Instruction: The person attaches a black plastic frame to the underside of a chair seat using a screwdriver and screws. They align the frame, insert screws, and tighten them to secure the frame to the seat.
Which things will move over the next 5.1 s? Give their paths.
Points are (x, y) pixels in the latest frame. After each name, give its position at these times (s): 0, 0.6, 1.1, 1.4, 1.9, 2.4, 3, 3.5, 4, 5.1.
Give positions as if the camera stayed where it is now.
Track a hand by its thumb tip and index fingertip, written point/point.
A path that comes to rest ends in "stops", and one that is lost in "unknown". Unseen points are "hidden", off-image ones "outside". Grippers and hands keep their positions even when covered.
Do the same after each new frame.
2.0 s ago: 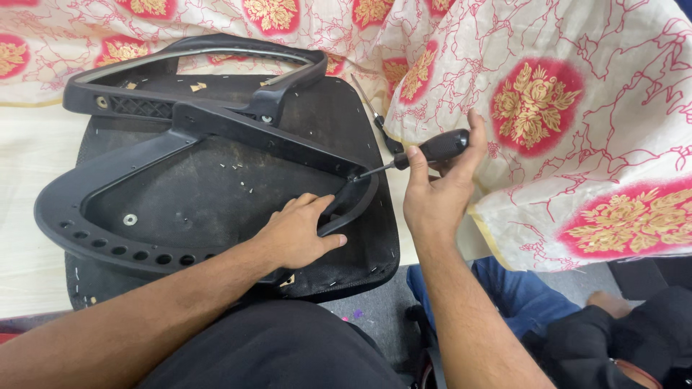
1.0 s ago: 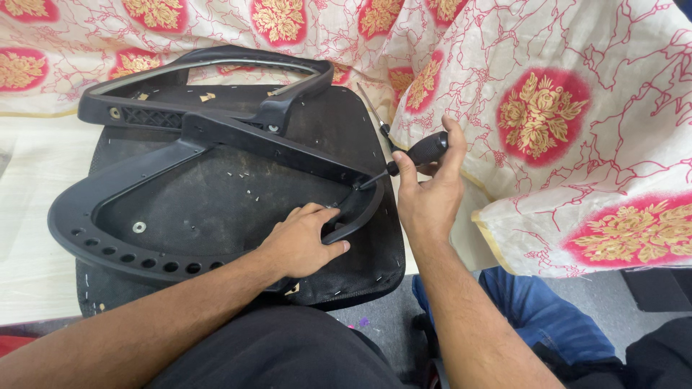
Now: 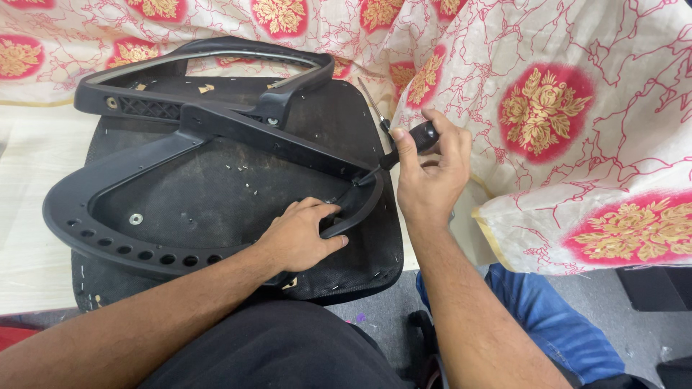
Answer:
left hand: (345, 242)/(333, 211) (347, 242)/(336, 213) (346, 243)/(336, 213) (347, 243)/(337, 213) (346, 242)/(336, 215) (346, 243)/(336, 216) (346, 243)/(335, 216) (346, 243)/(335, 216) (346, 242)/(335, 215) (348, 239)/(313, 188)
right hand: (407, 136)/(429, 112) (411, 128)/(425, 101) (419, 131)/(431, 107) (410, 128)/(424, 103) (417, 126)/(433, 87) (401, 121)/(421, 92) (413, 128)/(425, 105) (402, 125)/(416, 79) (402, 128)/(414, 102) (396, 138)/(416, 98)

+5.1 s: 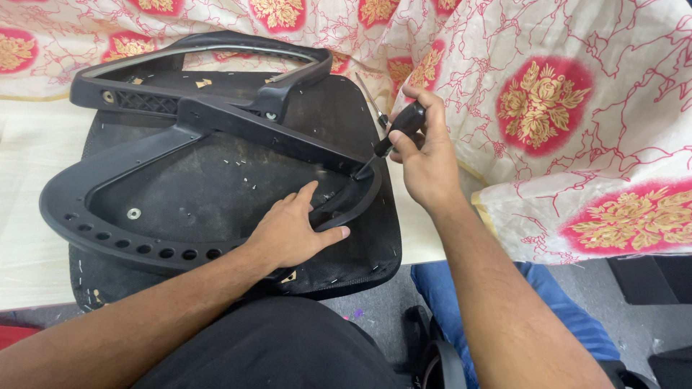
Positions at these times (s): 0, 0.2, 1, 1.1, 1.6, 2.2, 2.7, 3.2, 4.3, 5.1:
black-handled screwdriver: (390, 139) (392, 140) (397, 149) (398, 149) (394, 145) (402, 161) (405, 172) (388, 175) (388, 176) (394, 170)
small black screw: hidden hidden hidden hidden hidden (226, 155) (260, 172) (299, 192) (298, 192) (326, 208)
left hand: (346, 235)/(311, 184) (343, 235)/(311, 189) (342, 235)/(316, 194) (340, 235)/(315, 197) (342, 235)/(319, 203) (228, 159)/(233, 148) (241, 163)/(238, 162) (292, 196)/(299, 188) (295, 196)/(298, 180) (331, 227)/(303, 201)
right hand: (393, 133)/(413, 93) (393, 124)/(422, 88) (402, 140)/(427, 104) (403, 142)/(431, 112) (397, 129)/(431, 105) (413, 147)/(452, 130) (430, 159)/(462, 146) (414, 160)/(437, 149) (401, 170)/(450, 145) (388, 167)/(436, 127)

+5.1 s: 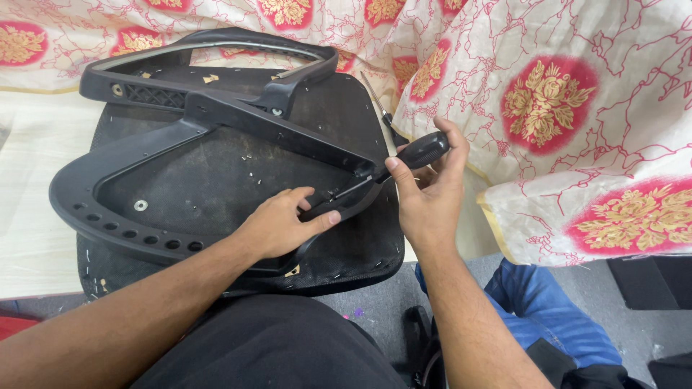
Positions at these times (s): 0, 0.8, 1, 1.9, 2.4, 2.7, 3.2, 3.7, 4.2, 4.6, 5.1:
black-handled screwdriver: (398, 163) (389, 166) (385, 168) (386, 167) (376, 161) (373, 163) (372, 160) (374, 158) (371, 161) (371, 155) (365, 160)
left hand: (334, 220)/(307, 194) (338, 237)/(313, 208) stops
right hand: (392, 161)/(440, 121) (397, 163)/(431, 119) (393, 156)/(426, 122) (410, 137)/(419, 113) (398, 137)/(409, 109) (396, 136)/(407, 105) (397, 134)/(407, 100) (398, 132)/(401, 106) (379, 139)/(396, 106) (382, 132)/(397, 99) (372, 134)/(385, 105)

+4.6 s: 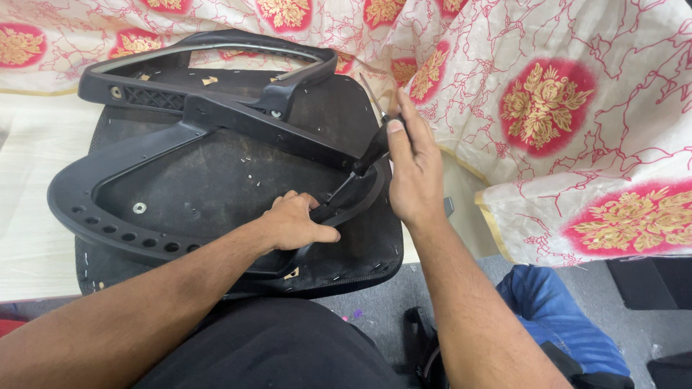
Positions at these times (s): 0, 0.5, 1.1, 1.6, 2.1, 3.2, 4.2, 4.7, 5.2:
black-handled screwdriver: (369, 158) (362, 163) (362, 158) (361, 175) (358, 161) (358, 163) (385, 156) (346, 189) (294, 202)
left hand: (332, 242)/(311, 208) (333, 241)/(312, 207) (333, 241)/(312, 207) (334, 242)/(312, 208) (332, 243)/(312, 209) (332, 241)/(313, 209) (254, 197)/(255, 186) (242, 179)/(245, 180) (216, 195)/(226, 190)
right hand: (380, 135)/(394, 102) (370, 137)/(383, 108) (363, 143)/(382, 101) (370, 140)/(379, 122) (360, 143)/(370, 111) (359, 149)/(375, 98) (396, 137)/(429, 113) (363, 171)/(401, 154) (321, 188)/(358, 174)

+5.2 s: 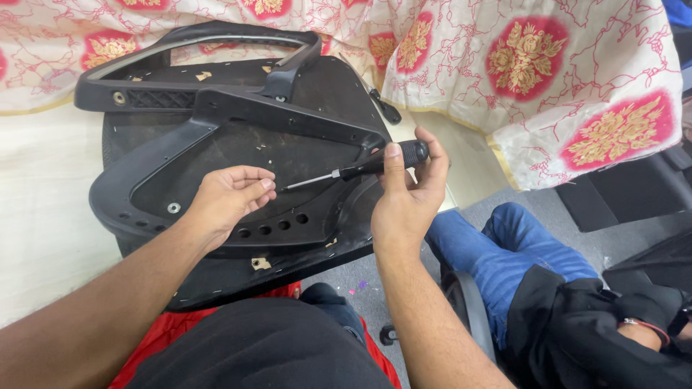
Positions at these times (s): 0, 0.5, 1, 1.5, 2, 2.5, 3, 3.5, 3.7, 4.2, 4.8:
black-handled screwdriver: (365, 168) (362, 170) (356, 172) (368, 174) (336, 178) (332, 179) (330, 176) (340, 180) (338, 175) (320, 174) (309, 173)
small black screw: (275, 186) (276, 183) (268, 179) (286, 190) (290, 216) stops
left hand: (268, 183)/(273, 178) (266, 186)/(275, 182) (264, 183)/(270, 176) (278, 200)/(278, 177) (305, 255)/(277, 218) (306, 258)/(280, 223) (309, 258)/(279, 218) stops
right hand: (392, 148)/(418, 131) (396, 152)/(420, 135) (377, 160)/(416, 141) (383, 168)/(437, 136) (338, 174)/(374, 127) (331, 176)/(365, 124) (340, 150)/(355, 114) (369, 137)/(378, 115) (364, 140)/(372, 108) (334, 142)/(334, 100) (316, 143)/(312, 102)

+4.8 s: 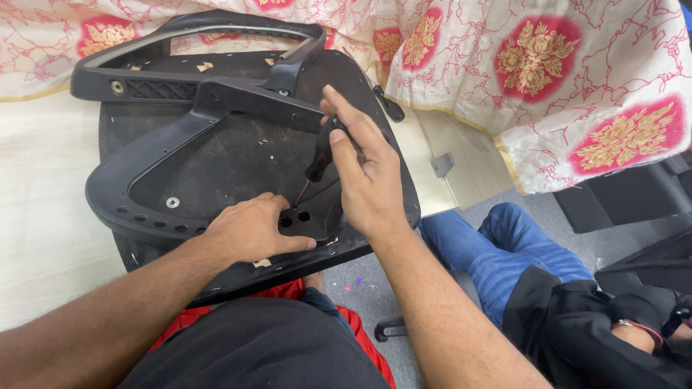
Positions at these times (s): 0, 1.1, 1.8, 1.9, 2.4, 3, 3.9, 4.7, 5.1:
black-handled screwdriver: (319, 163) (313, 171) (309, 170) (307, 163) (308, 172) (331, 169) (378, 175) (361, 166) (378, 160)
black plastic frame with round holes: (270, 106) (270, 104) (270, 105) (269, 106) (271, 103) (272, 108) (293, 96) stops
left hand: (311, 247)/(281, 207) (312, 248)/(281, 207) (311, 247)/(280, 207) (312, 246)/(281, 204) (314, 248)/(283, 206) (301, 253)/(278, 207) (287, 243)/(270, 210) (277, 157)/(276, 146) (284, 151)/(288, 152)
right hand: (327, 133)/(324, 91) (310, 142)/(321, 109) (301, 140)/(313, 96) (298, 140)/(298, 96) (311, 134)/(312, 113) (333, 150)/(354, 103) (388, 161)/(431, 126) (366, 156)/(404, 121) (402, 150)/(437, 126)

